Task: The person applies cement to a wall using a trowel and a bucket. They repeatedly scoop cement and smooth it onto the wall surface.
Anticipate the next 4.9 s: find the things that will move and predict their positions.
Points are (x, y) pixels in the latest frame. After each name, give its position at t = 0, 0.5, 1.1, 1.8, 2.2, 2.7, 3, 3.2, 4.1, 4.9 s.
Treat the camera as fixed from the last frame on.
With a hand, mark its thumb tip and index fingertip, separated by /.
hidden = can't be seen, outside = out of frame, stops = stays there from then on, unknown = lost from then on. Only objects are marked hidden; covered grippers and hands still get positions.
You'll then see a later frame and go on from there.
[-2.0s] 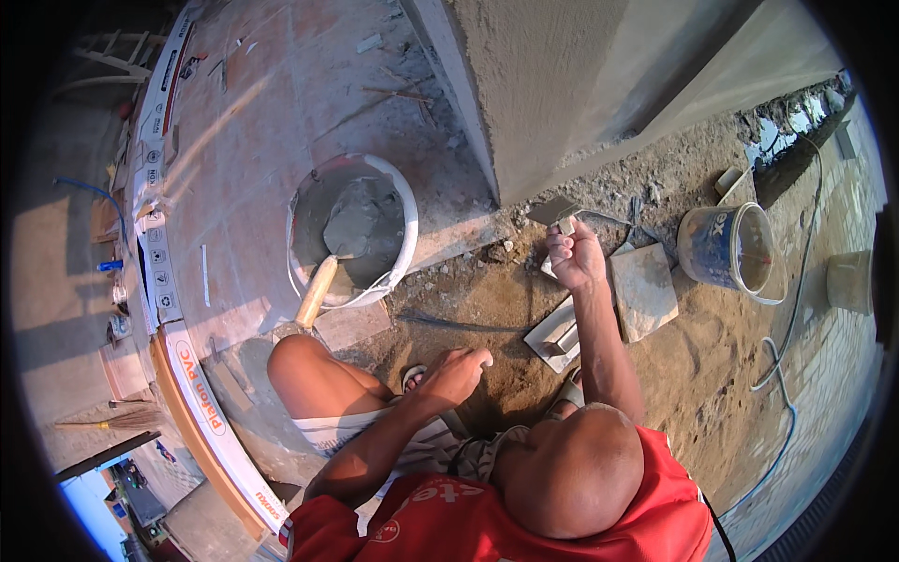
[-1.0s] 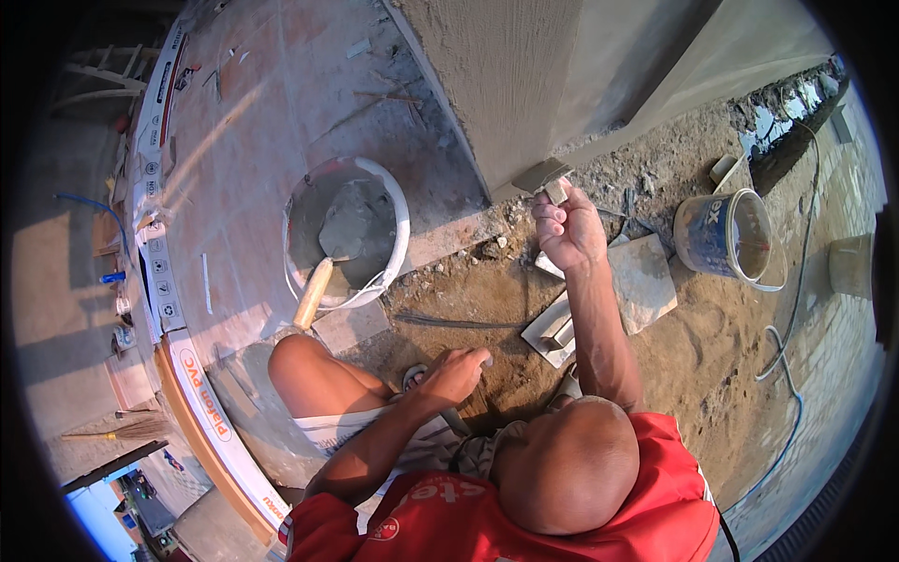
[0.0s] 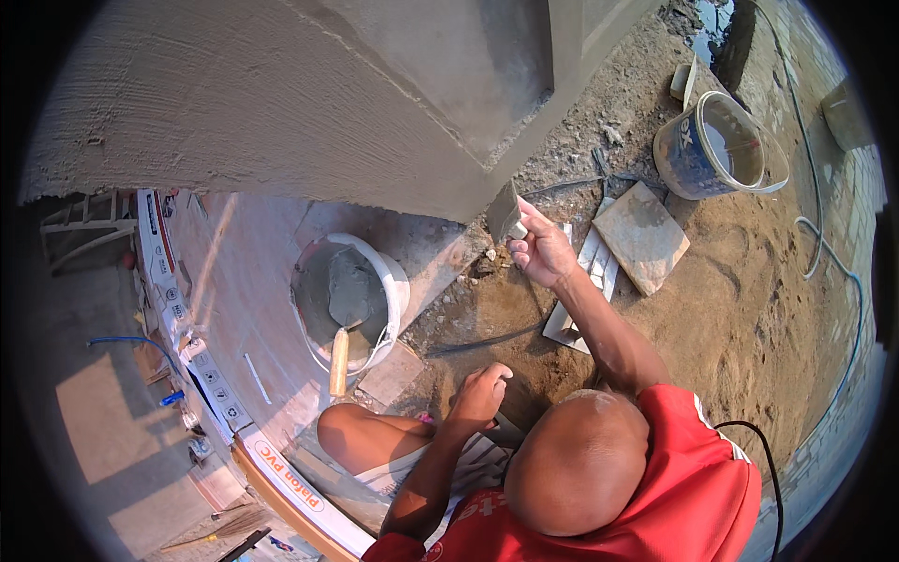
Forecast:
small rectangular plastering float: (506, 214) (457, 217) (471, 235) (517, 206) (494, 178) (513, 179) (544, 175) (524, 209) (505, 207) (493, 195)
left hand: (500, 384)/(506, 375) (495, 387)/(500, 377) (498, 381)/(503, 373) (503, 379)/(510, 370) (514, 377)/(522, 366) stops
right hand: (520, 219)/(507, 202) (462, 231)/(468, 202) (477, 246)/(479, 217) (527, 209)/(519, 203) (513, 179)/(499, 174) (525, 175)/(516, 177) (567, 180)/(548, 182) (539, 209)/(527, 212) (513, 207)/(505, 207) (504, 202)/(495, 202)

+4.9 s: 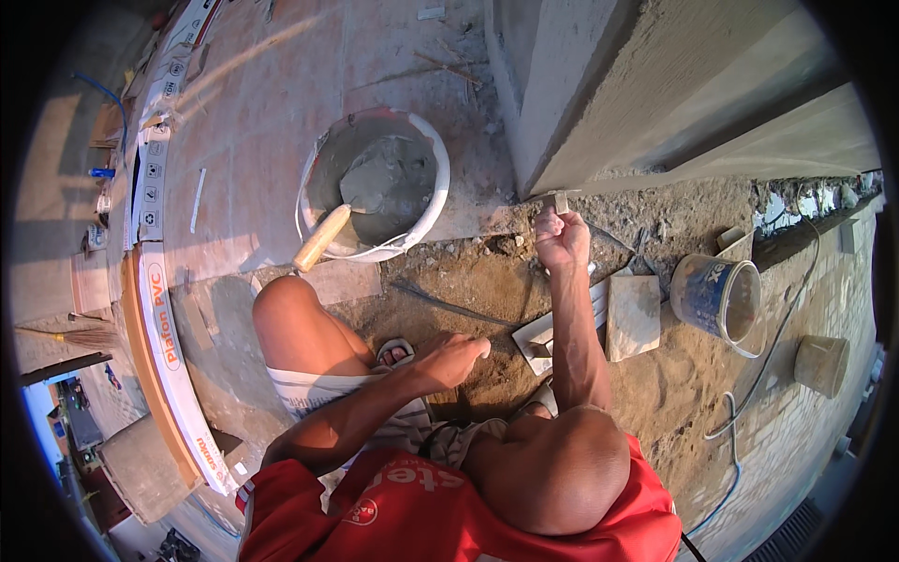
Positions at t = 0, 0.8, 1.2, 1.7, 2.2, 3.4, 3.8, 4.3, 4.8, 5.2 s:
small rectangular plastering float: (558, 197) (586, 179) (819, 217) (642, 160) (592, 198) (555, 203) (604, 129) (754, 44) (655, 124) (634, 81)
left hand: (471, 357)/(479, 353) (476, 354)/(487, 347) (489, 345)/(499, 340) (471, 338)/(481, 332) (469, 340)/(481, 334) (475, 346)/(489, 339) (464, 343)/(478, 337) (473, 342)/(483, 337) stops
right hand: (561, 208)/(556, 203) (593, 195)/(585, 189) (830, 276)/(818, 258) (638, 184)/(685, 141) (588, 221)/(611, 177) (562, 223)/(565, 183) (600, 162)/(615, 112) unknown

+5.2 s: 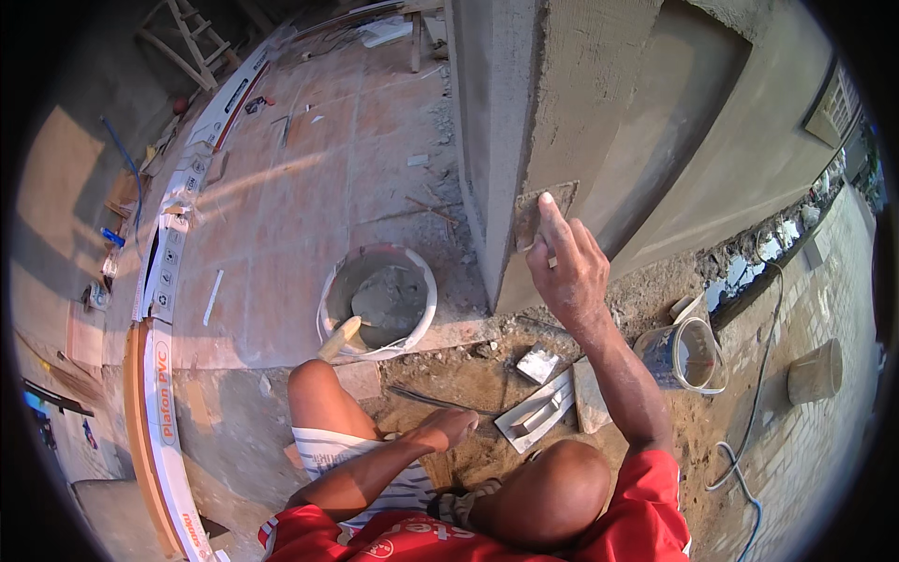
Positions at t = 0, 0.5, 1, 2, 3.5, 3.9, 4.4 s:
small rectangular plastering float: (542, 214) (615, 90) (583, 206) (569, 96) (496, 304) (430, 301) (456, 296)
left hand: (463, 430)/(472, 423) (464, 429)/(471, 425) (462, 431)/(465, 425) (464, 426)/(472, 421) (438, 389)/(434, 383) (354, 332)/(350, 327) (358, 326)/(362, 324)
right hand: (548, 242)/(545, 196) (634, 120)/(630, 45) (596, 240)/(594, 180) (588, 137)/(584, 61) (532, 317)/(500, 274) (452, 298)/(425, 261) (463, 295)/(453, 274)

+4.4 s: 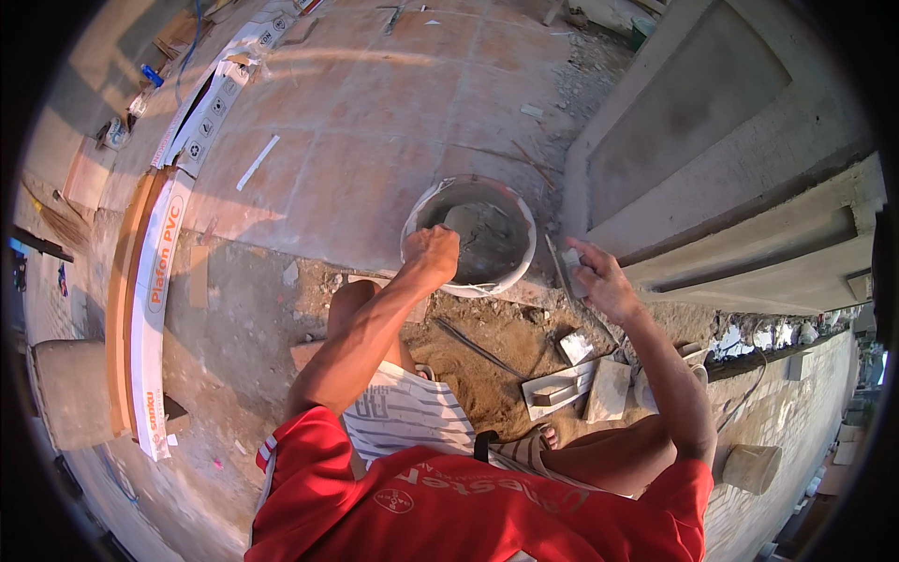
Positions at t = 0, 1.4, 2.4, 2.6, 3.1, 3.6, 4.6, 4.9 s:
small rectangular plastering float: (565, 267) (525, 226) (568, 204) (637, 228) (844, 270) hidden hidden (851, 188)
wooden-handled mason's trowel: (452, 236) (450, 225) (436, 248) (440, 232) (434, 239) (430, 241) (434, 239) (433, 224)
left hand: (441, 251)/(443, 250) (437, 263)/(420, 256) (426, 282)/(414, 260) (426, 275)/(416, 255) (422, 247)/(418, 233) (423, 242)/(415, 222) (430, 235)/(423, 220) (435, 235)/(428, 220)
right hand: (575, 270)/(567, 245) (540, 224)/(535, 205) (574, 221)/(569, 203) (652, 251)/(647, 219) (840, 299)/(848, 266) unknown

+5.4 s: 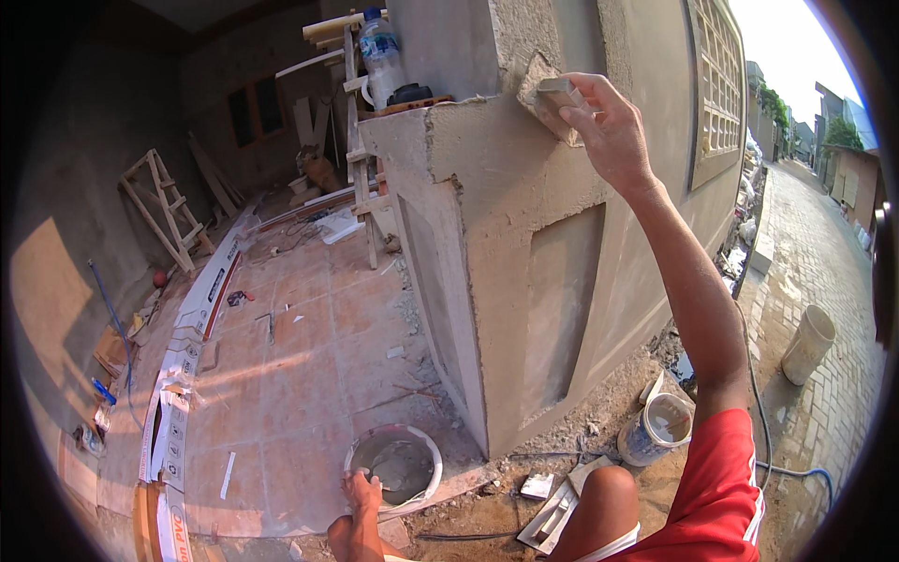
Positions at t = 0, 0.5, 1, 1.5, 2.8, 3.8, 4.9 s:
small rectangular plastering float: (551, 98) (571, 86) (519, 264) (490, 232) (510, 227) (540, 73) (491, 344)
right hand: (566, 113)/(563, 86) (585, 96)/(578, 66) (543, 252)/(521, 224) (518, 232)/(495, 218) (540, 226)/(520, 200) (554, 87)/(547, 55) (521, 333)/(502, 310)

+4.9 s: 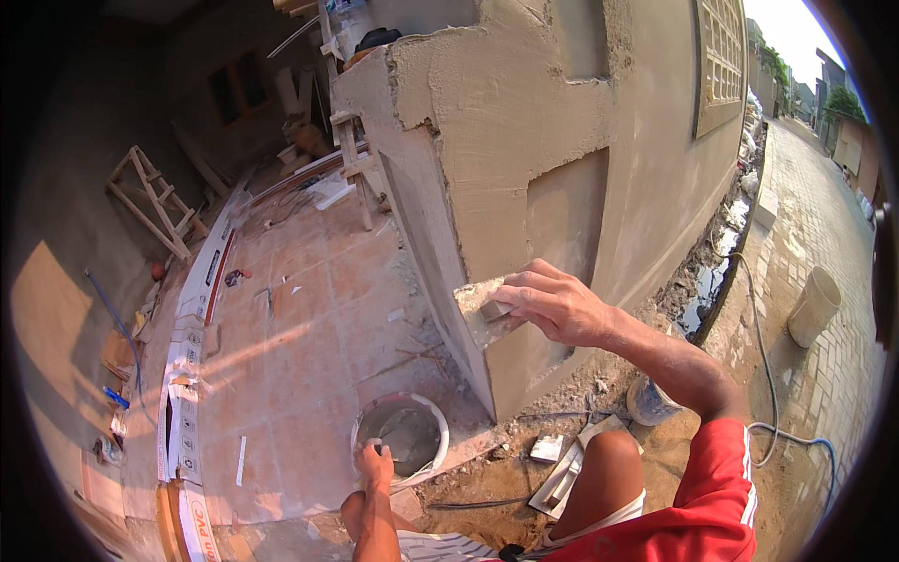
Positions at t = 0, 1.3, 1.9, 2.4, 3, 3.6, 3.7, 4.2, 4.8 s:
small rectangular plastering float: (490, 309) (627, 141) (508, 192) (512, 138) (575, 114) (573, 89) (550, 79) (599, 109) (556, 3)
wooden-handled mason's trowel: (378, 445) (381, 458) (381, 460) (392, 467) stops
left hand: (386, 448)/(377, 443) (371, 451)/(364, 446) (367, 446)/(360, 442) (292, 269)/(286, 250) (298, 11)/(346, 19) (319, 25)/(357, 41) (323, 25)/(360, 40) (334, 29)/(365, 45) (332, 27)/(364, 48)
right hand: (523, 295)/(500, 271) (624, 140)/(629, 119) (538, 200)/(546, 160) (524, 155)/(540, 120) (585, 118)/(592, 97) (583, 92)/(586, 66) (563, 88)/(573, 65) (602, 112)/(606, 92) (572, 12)/outside

